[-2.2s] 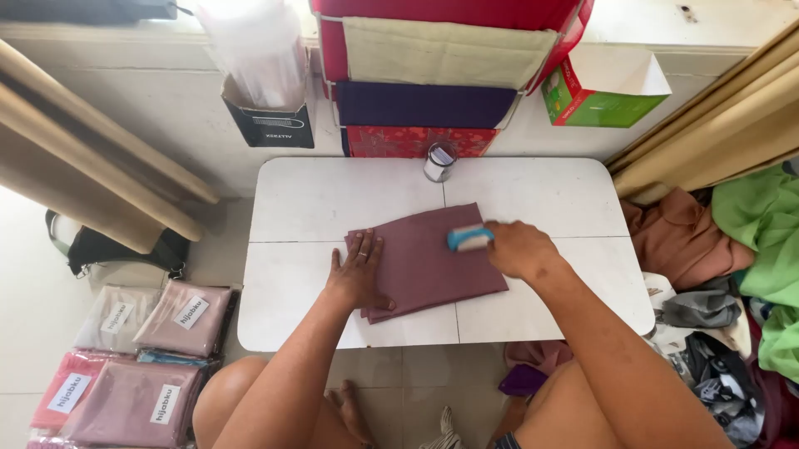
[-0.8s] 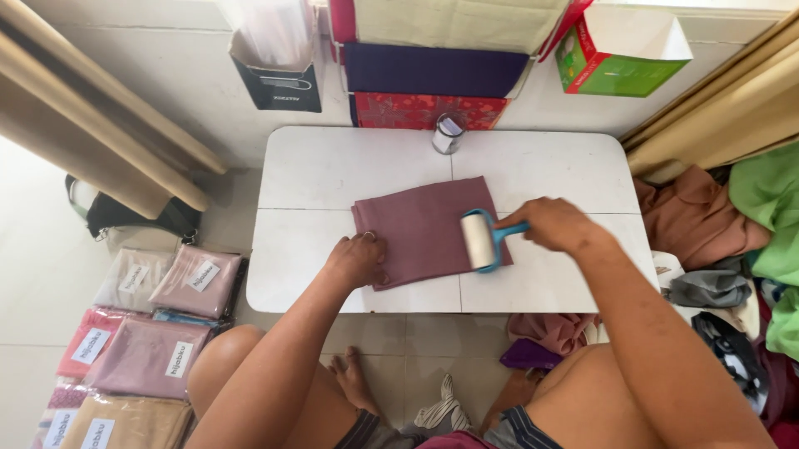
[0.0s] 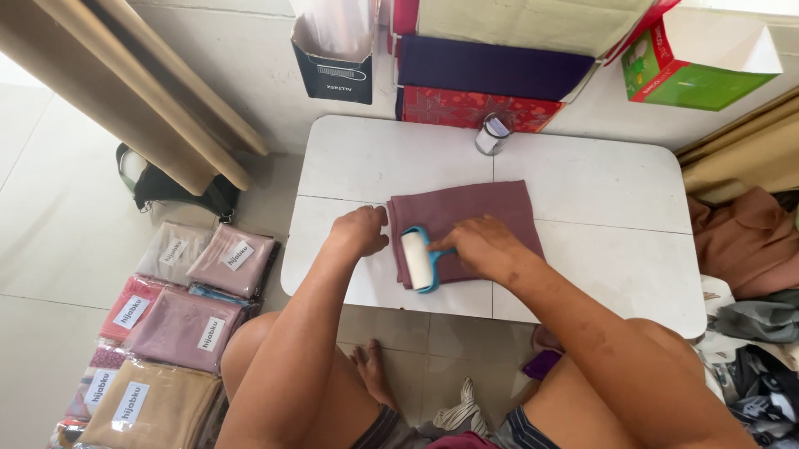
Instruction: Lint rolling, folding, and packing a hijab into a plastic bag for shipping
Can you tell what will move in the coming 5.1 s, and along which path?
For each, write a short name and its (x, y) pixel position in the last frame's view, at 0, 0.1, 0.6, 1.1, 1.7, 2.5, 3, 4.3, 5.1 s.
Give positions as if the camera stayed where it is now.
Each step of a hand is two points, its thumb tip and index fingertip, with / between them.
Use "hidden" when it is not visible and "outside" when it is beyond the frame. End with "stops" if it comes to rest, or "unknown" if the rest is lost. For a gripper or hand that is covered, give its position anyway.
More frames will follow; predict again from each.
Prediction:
mauve folded hijab: (463, 233) (463, 233) (463, 233) (463, 233) (463, 233) (463, 233) (463, 233) (463, 233) (469, 250)
blue lint roller: (424, 257) (441, 253) (503, 210) (435, 216) (410, 220) (551, 197) (520, 191) (716, 63) (733, 83)
left hand: (383, 241)/(381, 225) (385, 235)/(382, 219) (383, 228)/(382, 214) (371, 225)/(373, 212) (372, 222)/(374, 208) (404, 237)/(406, 211) (417, 260)/(416, 234) (433, 281)/(443, 249) (432, 286)/(440, 271)
right hand: (462, 250)/(430, 248) (476, 242)/(446, 242) (539, 207)/(512, 198) (468, 206)/(444, 207) (443, 212)/(414, 209) (583, 200)/(565, 184) (534, 220)/(531, 199) (694, 54)/(780, 2) (521, 269)/(529, 262)

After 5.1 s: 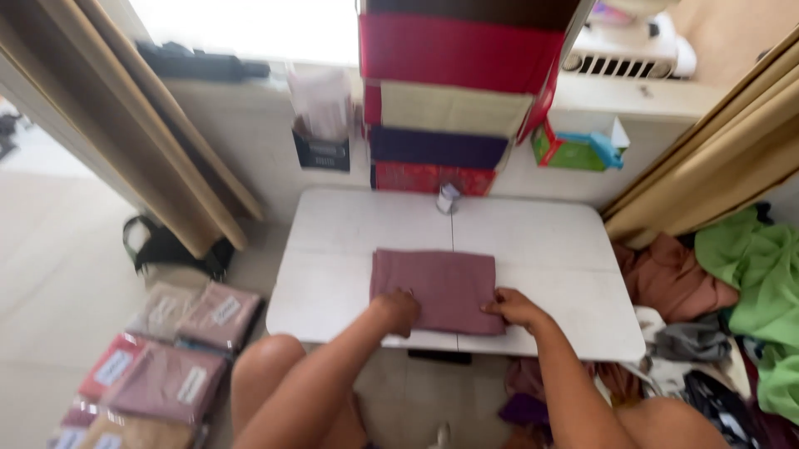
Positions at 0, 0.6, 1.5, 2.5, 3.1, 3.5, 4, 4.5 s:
blue lint roller: (592, 145) (592, 145) (592, 145) (592, 145) (596, 114) (476, 289) (460, 252) (477, 287)
left hand: (406, 324)/(412, 311) (440, 262)/(424, 241) (401, 261)/(396, 250) (447, 298)/(432, 262) (440, 305)/(436, 260) (443, 312)/(423, 263) stops
right hand: (482, 305)/(491, 300) (484, 278)/(485, 283) (429, 276)/(434, 269) (450, 252)/(458, 217) (608, 135)/(612, 106) (493, 300)/(489, 287) (477, 266)/(474, 256) (492, 290)/(488, 281)

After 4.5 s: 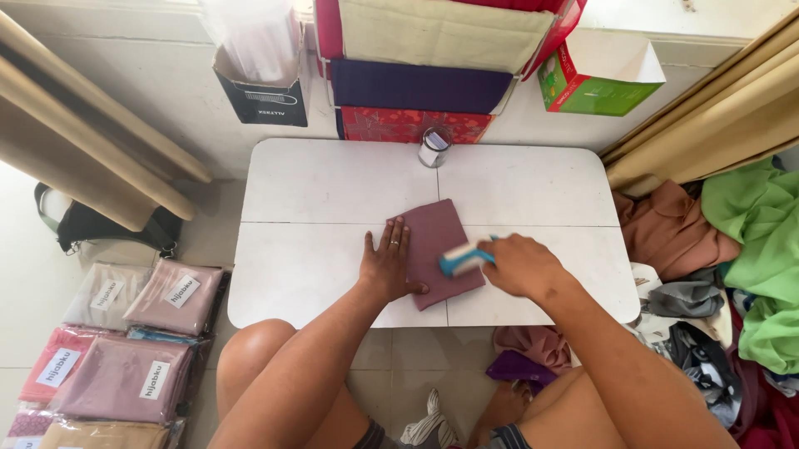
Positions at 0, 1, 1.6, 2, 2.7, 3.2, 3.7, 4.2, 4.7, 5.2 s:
blue lint roller: (469, 258) (468, 264) (447, 268) (404, 215) (401, 224) (408, 224) (477, 203) (452, 208) (522, 259) (618, 76)
left hand: (429, 290)/(407, 230) (394, 252)/(399, 221) (375, 248)/(372, 222) (368, 242)/(358, 216) (366, 239)/(357, 199) (374, 236)/(368, 197) (401, 256)/(405, 226) (404, 251)/(400, 230) (410, 235)/(404, 198) (418, 237)/(413, 221)
right hand: (487, 264)/(482, 250) (503, 262)/(485, 252) (467, 285)/(473, 269) (420, 239)/(425, 222) (436, 211)/(416, 202) (445, 216)/(423, 206) (513, 209)/(497, 196) (475, 229)/(469, 212) (559, 258)/(553, 251) (629, 79)/(639, 69)

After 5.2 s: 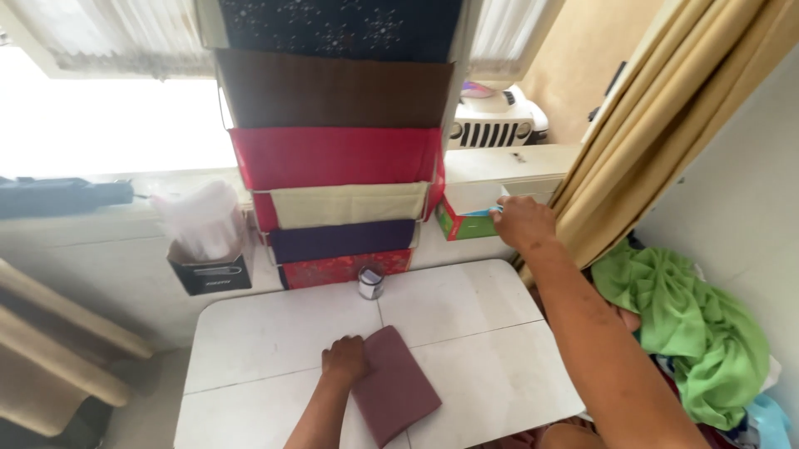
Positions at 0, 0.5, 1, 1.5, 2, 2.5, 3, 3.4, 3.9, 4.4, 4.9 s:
mauve folded hijab: (392, 384) (402, 394) (370, 333) (370, 377) stops
blue lint roller: (487, 211) (491, 218) (491, 218) (491, 218) (491, 218) (478, 212) (400, 376) (369, 342) (384, 361) (396, 371) (420, 372)
left hand: (369, 369)/(362, 354) (377, 381)/(393, 362) (348, 366)/(347, 350) (372, 388)/(372, 371) (374, 418)/(340, 368) (372, 421)/(361, 364) (373, 428)/(336, 373) (374, 430)/(335, 372) (373, 430)/(335, 372) (373, 430)/(336, 372) (360, 423)/(338, 369)
right hand: (493, 212)/(499, 204) (404, 380)/(381, 342) (402, 343)/(392, 329) (392, 412)/(387, 388) (386, 345)/(389, 336) (488, 216)/(500, 200) (421, 373)/(415, 361) (391, 354)/(383, 338) (401, 361)/(391, 349) (420, 380)/(406, 365) (452, 369)/(429, 358)

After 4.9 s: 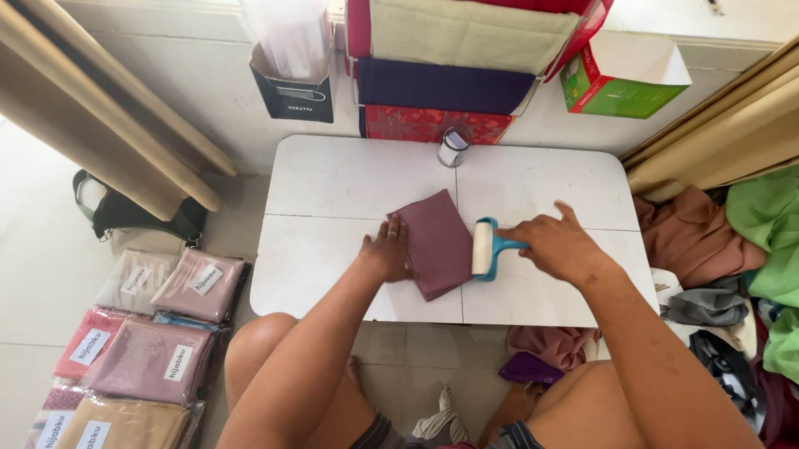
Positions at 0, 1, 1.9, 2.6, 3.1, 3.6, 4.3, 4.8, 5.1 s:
blue lint roller: (491, 247) (404, 222) (427, 204) (400, 215) (456, 276) (655, 59) (653, 91) stops
clear plastic bag: hidden hidden hidden hidden hidden hidden hidden (294, 18) (273, 7)
left hand: (416, 277)/(403, 226) (367, 227)/(372, 224) (363, 214)/(371, 200) (371, 212)/(376, 189) (412, 236)/(424, 216) (434, 273)/(433, 238) (432, 257)/(426, 224) (427, 261)/(423, 237) (437, 239)/(432, 220)
right hand: (527, 252)/(504, 236) (423, 248)/(420, 228) (456, 203)/(438, 191) (427, 216)/(411, 205) (472, 285)/(468, 271) (669, 77)/(684, 61) (331, 79)/(317, 14) (307, 31)/(306, 24) outside

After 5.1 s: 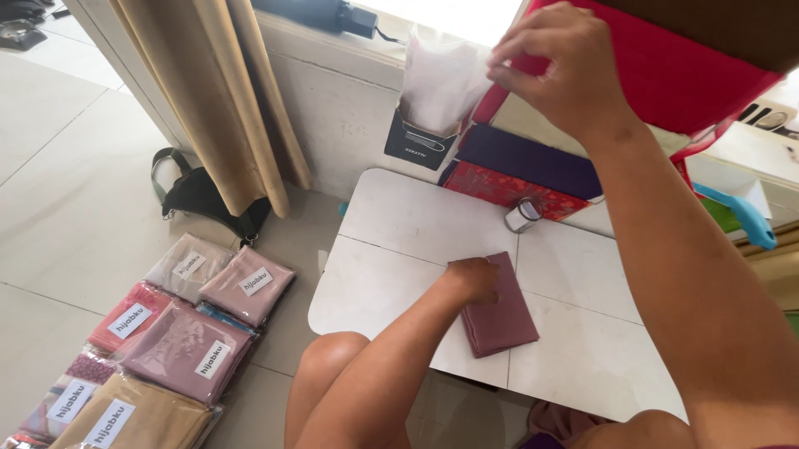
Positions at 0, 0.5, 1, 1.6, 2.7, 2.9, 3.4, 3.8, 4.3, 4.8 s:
mauve folded hijab: (493, 303) (493, 303) (493, 303) (493, 303) (493, 303) (493, 303) (493, 303) (493, 303) (488, 304) (588, 325)
clear plastic bag: (459, 77) (505, 247) (581, 261) (547, 290) (544, 353) (536, 344) (567, 278) (441, 242) (396, 258) (462, 277)
left hand: (498, 299)/(491, 279) (499, 236)/(502, 216) (515, 299)/(540, 283) (477, 291)/(503, 281) (545, 331)/(547, 300) (537, 312)/(540, 305) (561, 267)/(565, 271) (464, 284)/(465, 285) (431, 269)/(427, 267) (530, 310)/(506, 263)
right hand: (483, 67)/(493, 65) (532, 332)/(542, 312) (559, 299)/(603, 277) (599, 310)/(592, 291) (567, 319)/(558, 305) (569, 318)/(561, 276) (565, 313)/(598, 247) (527, 314)/(538, 299) (511, 323)/(519, 320) (605, 326)/(601, 307)

